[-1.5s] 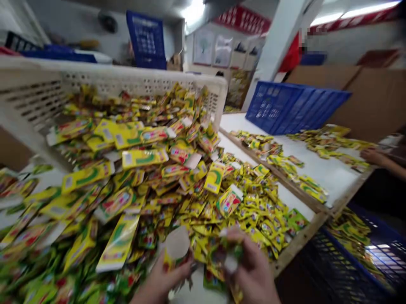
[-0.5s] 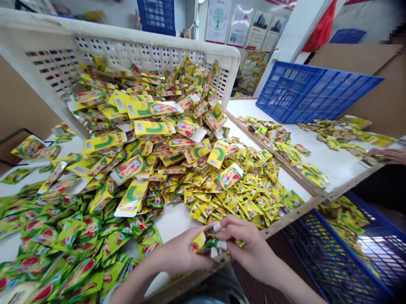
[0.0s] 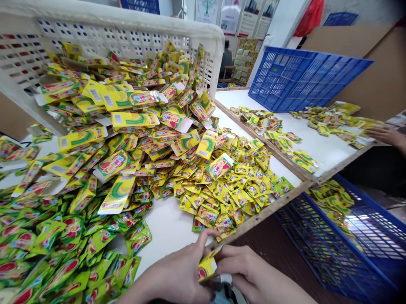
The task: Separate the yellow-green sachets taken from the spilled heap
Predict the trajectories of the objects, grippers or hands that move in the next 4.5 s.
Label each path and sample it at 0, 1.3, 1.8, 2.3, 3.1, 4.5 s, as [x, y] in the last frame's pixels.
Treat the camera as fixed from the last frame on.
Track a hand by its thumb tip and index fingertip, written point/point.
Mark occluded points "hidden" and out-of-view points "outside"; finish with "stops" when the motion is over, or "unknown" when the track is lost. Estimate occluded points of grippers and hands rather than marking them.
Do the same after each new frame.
yellow carton: [219, 166] [219, 166] [219, 166] [223, 164] [201, 228] [271, 160]
bunch of yellow-green sachets: hidden [233, 211] [200, 222] [239, 220] [221, 209] hidden
left hand: [212, 300]/[219, 238] [197, 221]/[203, 218] [197, 218]/[195, 215] [232, 168]/[225, 160] [228, 249]/[222, 229] [185, 211]/[178, 198]

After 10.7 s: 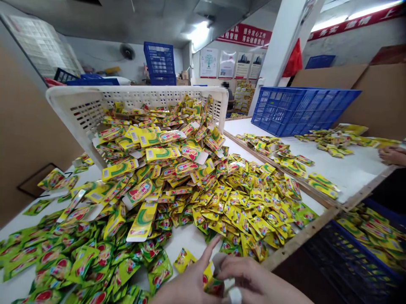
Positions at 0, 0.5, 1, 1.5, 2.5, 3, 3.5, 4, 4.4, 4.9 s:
yellow carton: [142, 221] [142, 221] [142, 221] [142, 221] [141, 223] [190, 243] [198, 261] [201, 271] [201, 272] [256, 198]
bunch of yellow-green sachets: hidden hidden [198, 230] [201, 260] [211, 255] [205, 264] [208, 228] [207, 253] [206, 256] hidden
left hand: outside/[219, 240] [186, 229]/[187, 224] [183, 236]/[182, 220] [191, 238]/[198, 243] [136, 234]/[145, 224] [186, 233]/[195, 228] [209, 275]/[210, 268] [210, 287]/[209, 277] [211, 294]/[209, 279] [195, 246]/[195, 226]
right hand: [224, 291]/[215, 296] [236, 208]/[229, 195] [212, 226]/[200, 222] [214, 247]/[195, 247] [211, 254]/[208, 245] [202, 266]/[198, 254] [211, 232]/[208, 224] [218, 249]/[207, 258] [220, 254]/[213, 263] [265, 206]/[261, 204]

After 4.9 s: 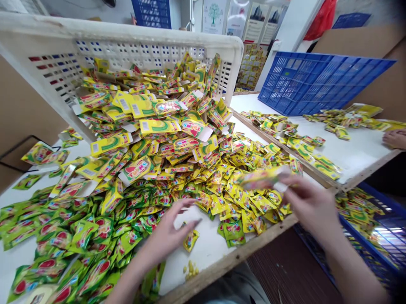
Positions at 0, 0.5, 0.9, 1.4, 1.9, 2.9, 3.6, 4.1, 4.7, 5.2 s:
bunch of yellow-green sachets: [233, 231] [232, 234] [239, 220] [213, 213] [224, 234] [226, 211] [232, 229] [221, 246] hidden hidden
yellow carton: hidden hidden hidden hidden hidden hidden [209, 249] [215, 266] [216, 256] [226, 271]
left hand: [197, 224]/[197, 204] [195, 212]/[211, 198] [199, 207]/[197, 211] [200, 201]/[205, 202] [225, 246]/[227, 218] [197, 233]/[183, 198] [236, 267]/[222, 263] outside/[230, 282] [238, 286]/[233, 252] outside/[233, 246]
right hand: [275, 187]/[270, 184] [246, 233]/[237, 230] [246, 215]/[245, 214] [226, 206]/[225, 208] [222, 231]/[210, 220] [227, 229]/[221, 221] [221, 222]/[212, 221] [226, 243]/[211, 239] [229, 247]/[224, 252] [242, 262]/[239, 268]

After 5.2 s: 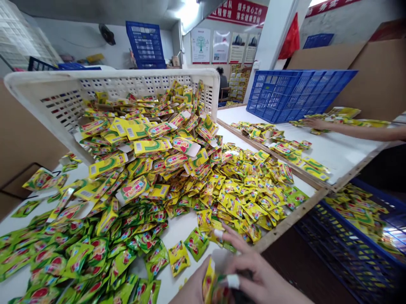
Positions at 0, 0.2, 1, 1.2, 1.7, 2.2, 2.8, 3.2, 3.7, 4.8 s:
yellow carton: [217, 280] [260, 175] hidden hidden hidden hidden hidden hidden hidden hidden
bunch of yellow-green sachets: hidden hidden [196, 221] [195, 220] [199, 234] [220, 234] [223, 229] [219, 220] [205, 248] hidden
yellow carton: hidden hidden hidden hidden hidden [170, 166] [179, 240] [195, 255] [204, 267] hidden
left hand: outside/[225, 256] [201, 245]/[196, 225] [178, 229]/[175, 218] [180, 234]/[176, 218] [197, 239]/[198, 225] [182, 164]/[178, 157] [180, 230]/[181, 223] [211, 262]/[212, 256] [225, 279]/[219, 262] [211, 237]/[206, 224]
right hand: [230, 269]/[228, 275] [269, 191]/[273, 182] [203, 224]/[202, 218] [206, 217]/[205, 218] [201, 237]/[197, 226] [219, 233]/[221, 230] [224, 225]/[223, 222] [216, 223]/[219, 212] [224, 251]/[206, 261] [239, 223]/[237, 216]

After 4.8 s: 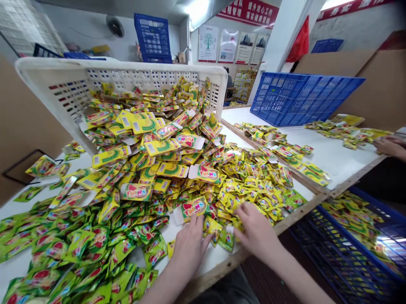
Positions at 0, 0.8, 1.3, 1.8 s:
bunch of yellow-green sachets: [226, 239] [211, 241] [221, 231] [204, 256]
left hand: [209, 232]/[205, 220] [209, 238]/[209, 235] [190, 211]/[184, 219] unknown
right hand: [237, 221]/[236, 214] [219, 239]/[216, 218] [225, 230]/[217, 227] [215, 244]/[206, 239]

